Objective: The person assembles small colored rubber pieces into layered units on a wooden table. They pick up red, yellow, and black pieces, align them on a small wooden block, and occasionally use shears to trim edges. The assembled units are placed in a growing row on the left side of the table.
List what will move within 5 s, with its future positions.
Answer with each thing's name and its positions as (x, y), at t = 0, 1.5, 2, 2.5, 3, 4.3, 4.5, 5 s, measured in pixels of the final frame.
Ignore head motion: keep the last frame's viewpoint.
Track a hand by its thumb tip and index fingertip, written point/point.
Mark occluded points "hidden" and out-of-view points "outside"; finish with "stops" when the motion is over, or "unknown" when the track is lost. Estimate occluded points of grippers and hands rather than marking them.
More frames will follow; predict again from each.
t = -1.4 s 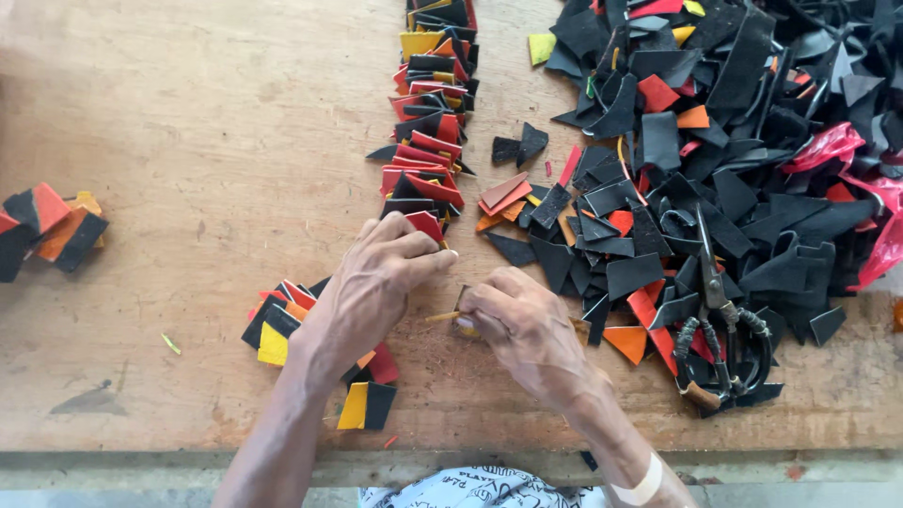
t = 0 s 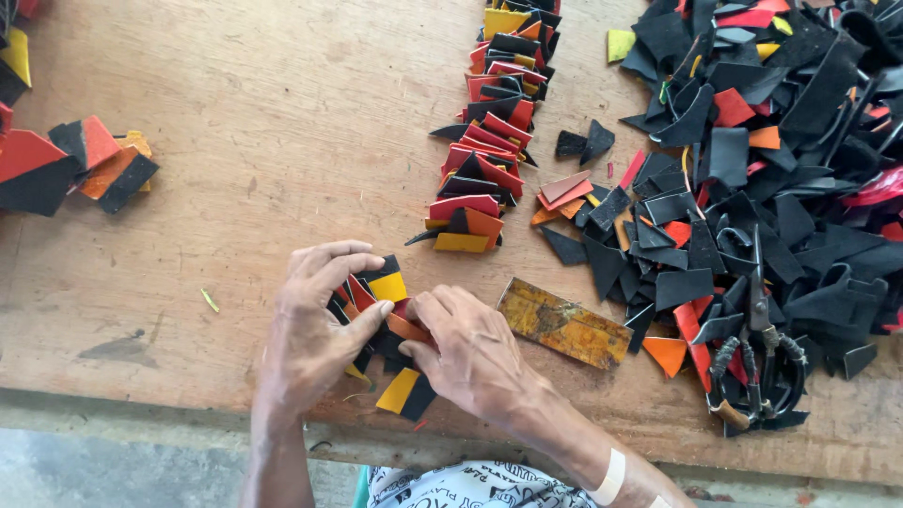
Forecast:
worn yellow-brown rectangular block: (564, 323) (564, 323) (572, 332) (567, 337) (566, 342) stops
black and orange rectangular rubber unit: (402, 333) (603, 356) stops
red-orange rubber strip: (569, 195) (569, 195) (569, 195) (569, 195) (569, 195) (569, 195) (569, 195) (597, 225)
brown tapered rubber piece: (564, 185) (564, 185) (564, 185) (564, 185) (564, 185) (564, 185) (564, 185) (609, 226)
small orange rubber piece: (571, 207) (571, 207) (571, 207) (571, 207) (571, 207) (571, 207) (571, 207) (579, 245)
left hand: (381, 303)/(374, 258) (494, 417)/(508, 363) (530, 357)/(561, 292) (528, 364)/(567, 299) (531, 361)/(566, 300) (538, 358)/(564, 298) (546, 350)/(567, 296) (566, 305)/(563, 256)
right hand: (404, 352)/(413, 315) (571, 387)/(599, 331) (568, 385)/(599, 335) (563, 385)/(594, 336) (582, 396)/(615, 351) (731, 331)/(753, 309) (630, 265)/(640, 241) (605, 250)/(635, 236)

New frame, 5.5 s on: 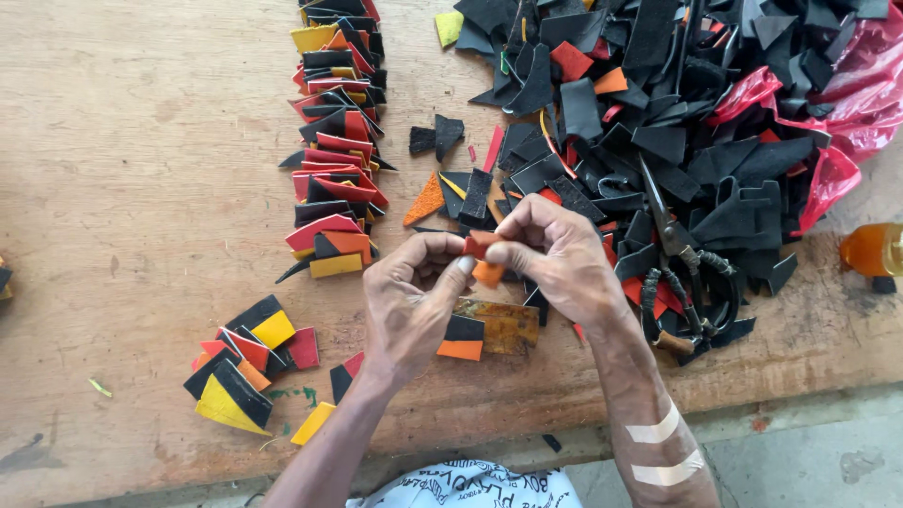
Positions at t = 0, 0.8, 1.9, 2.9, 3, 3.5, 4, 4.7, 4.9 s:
red-orange rubber strip: (480, 247) (487, 243) (487, 261) (453, 306) stops
brown tapered rubber piece: (487, 238) (535, 194) (569, 192) stops
small orange rubber piece: (488, 272) hidden (577, 201) stops
left hand: (469, 263)/(470, 248) (472, 247)/(477, 252) (463, 287)/(464, 273) (464, 363)/(450, 328) (464, 362)/(450, 328) (466, 367)/(439, 319) (466, 366)/(453, 328) (453, 347)/(421, 323) (468, 344)/(434, 319)
right hand: (486, 252)/(498, 241) (558, 196)/(553, 203) (493, 268)/(500, 244) (462, 310)/(467, 295) (462, 312)/(467, 296) (514, 294)/(495, 275) (517, 305)/(487, 281) (487, 302)/(482, 277) (473, 309)/(473, 290)

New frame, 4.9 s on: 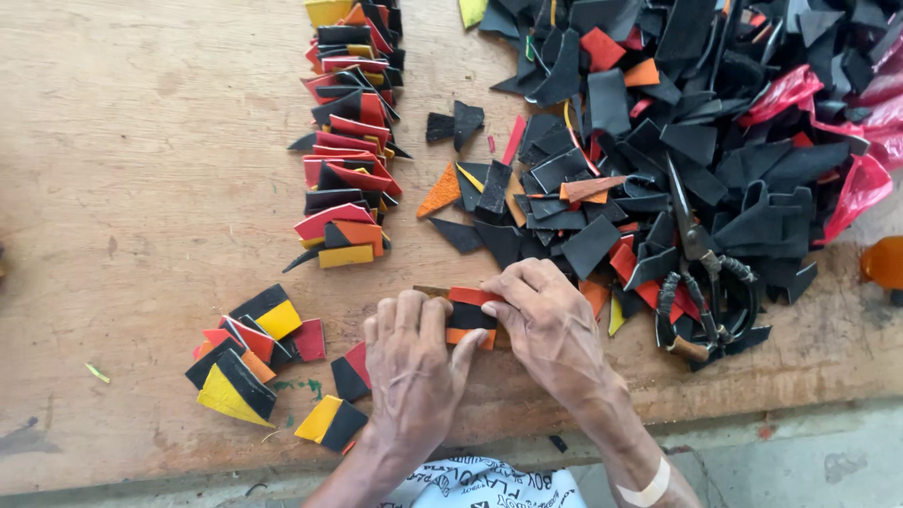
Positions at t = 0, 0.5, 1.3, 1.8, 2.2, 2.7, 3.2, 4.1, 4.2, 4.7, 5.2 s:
worn yellow-brown rectangular block: (477, 315) (477, 315) (477, 315) (477, 315) (477, 315) (477, 315) (477, 315) (486, 328) (484, 328) (486, 336) (487, 338)
black and orange rectangular rubber unit: (471, 326) (394, 296) (348, 233) (364, 236) stops
red-orange rubber strip: (473, 296) (497, 275) (334, 259) (359, 247) (367, 257) stops
black and crimson rubber unit: (351, 373) (351, 373) (351, 373) (351, 373) (351, 373) (345, 368) (397, 339) (484, 326) (483, 326) (485, 344) (485, 344)
left hand: (482, 338)/(447, 311) (396, 311)/(404, 284) (319, 264)/(281, 201) (337, 269)/(286, 194) (274, 276)/(251, 221) (281, 345)/(288, 317) (313, 323)/(311, 296) (445, 359)/(453, 280) (444, 360)/(452, 286) (445, 368)/(449, 291) (447, 371)/(450, 292)
right hand: (488, 302)/(490, 283) (505, 285)/(508, 270) (348, 262)/(342, 249) (364, 254)/(367, 217) (363, 298)/(357, 266) (363, 351)/(354, 326) (412, 334)/(404, 306) (494, 366)/(503, 301) (493, 366)/(504, 309) (497, 377)/(508, 325) (503, 385)/(513, 331)

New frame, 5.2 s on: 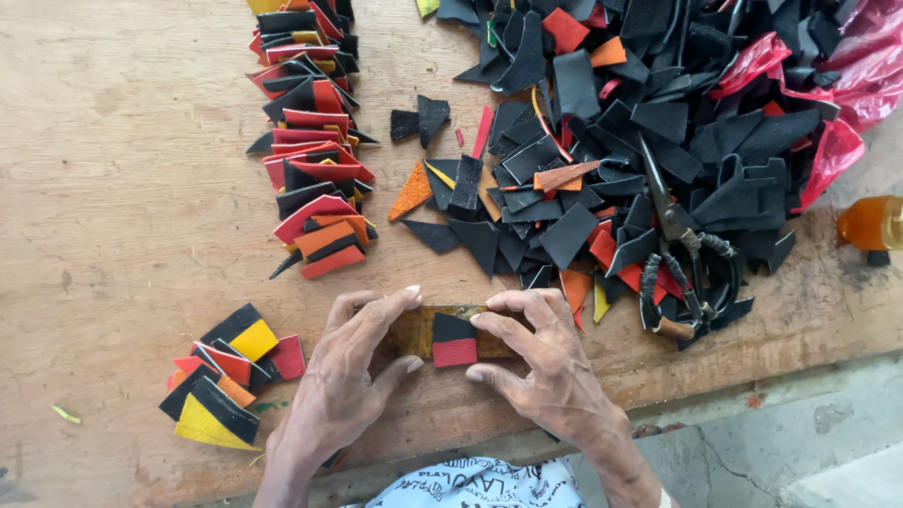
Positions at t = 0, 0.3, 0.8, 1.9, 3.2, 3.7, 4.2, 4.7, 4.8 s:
black and crimson rubber unit: (454, 340) (454, 340) (454, 340) (446, 337) (448, 339) (426, 332) (326, 227) (320, 237) (320, 237)
orange triangular rubber piece: (574, 288) (574, 288) (525, 315) (448, 300) (447, 301) (451, 299) (393, 293) (338, 249) (339, 260)
left hand: (415, 369)/(411, 288) (415, 371)/(411, 289) (430, 369)/(427, 317) (436, 372)/(426, 326) (440, 353)/(423, 333) (413, 352)/(411, 328) (301, 270)/(321, 215) (158, 307)/(135, 269) (151, 317)/(130, 283)
right hand: (473, 378)/(479, 322) (557, 306)/(566, 273) (539, 301)/(531, 282) (467, 267)/(451, 249) (456, 322)/(459, 281) (460, 302)/(461, 279) (400, 299)/(397, 283) (315, 263)/(315, 237) (293, 307)/(294, 271)

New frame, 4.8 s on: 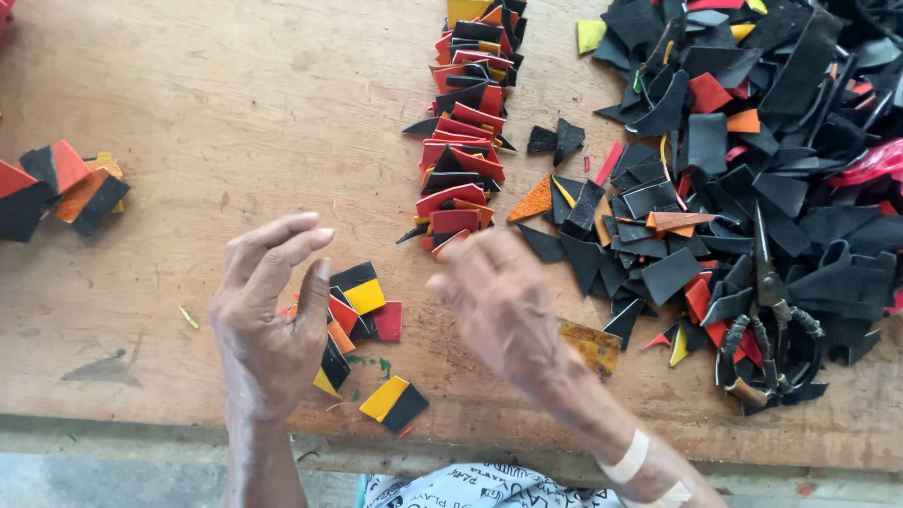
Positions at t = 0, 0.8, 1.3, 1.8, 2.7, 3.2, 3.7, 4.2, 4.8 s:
worn yellow-brown rectangular block: (560, 340) (560, 340) (564, 354) (549, 349) (567, 339) (558, 351) (554, 354) (553, 354) (566, 358)
black and red rubber unit: (380, 322) (507, 330) (544, 341) (561, 352) (570, 361) (572, 369) stops
left hand: (329, 265)/(330, 232) (411, 320)/(411, 276) (511, 384)/(528, 293) (503, 374)/(521, 292) (532, 398)/(548, 370) (509, 380)/(533, 303) stops
right hand: (431, 289)/(444, 257) (525, 334)/(533, 318) (570, 386)/(583, 328) (555, 383)/(569, 329) (560, 390)/(573, 342) (563, 398)/(588, 319) (569, 404)/(593, 333) (567, 415)/(598, 338) (679, 335)/(695, 302)

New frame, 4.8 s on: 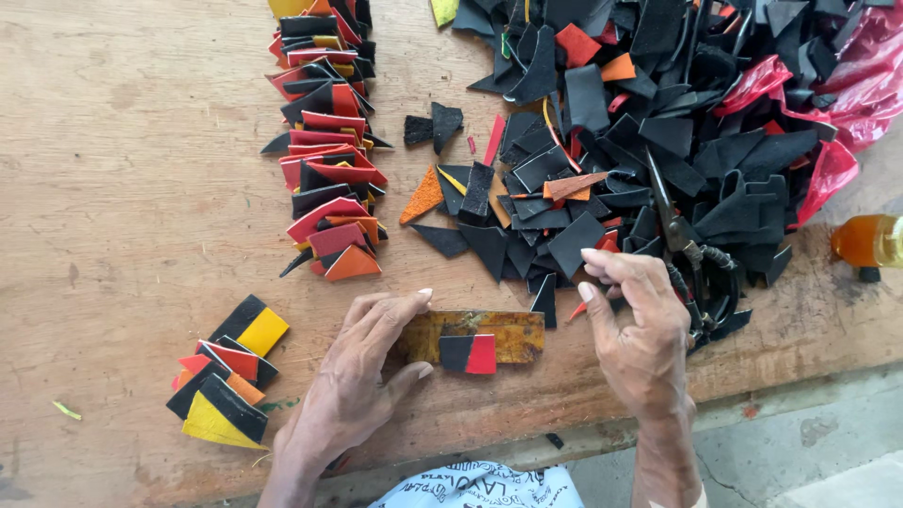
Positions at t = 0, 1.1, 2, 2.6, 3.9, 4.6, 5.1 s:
black four-sided rubber piece: (576, 243) (546, 225) (471, 313) (470, 313) (469, 318) (470, 317) (483, 295)
left hand: (428, 374)/(425, 289) (427, 372)/(428, 293) (451, 371)/(432, 318) (461, 377)/(464, 345) (465, 365)/(434, 321) (466, 364)/(435, 332) (462, 362)/(443, 329)
right hand: (581, 288)/(587, 253) (561, 235)/(555, 200) (485, 301)/(481, 291) (484, 305)/(481, 290) (486, 327)/(483, 295) (492, 328)/(487, 299) (500, 309)/(509, 292)

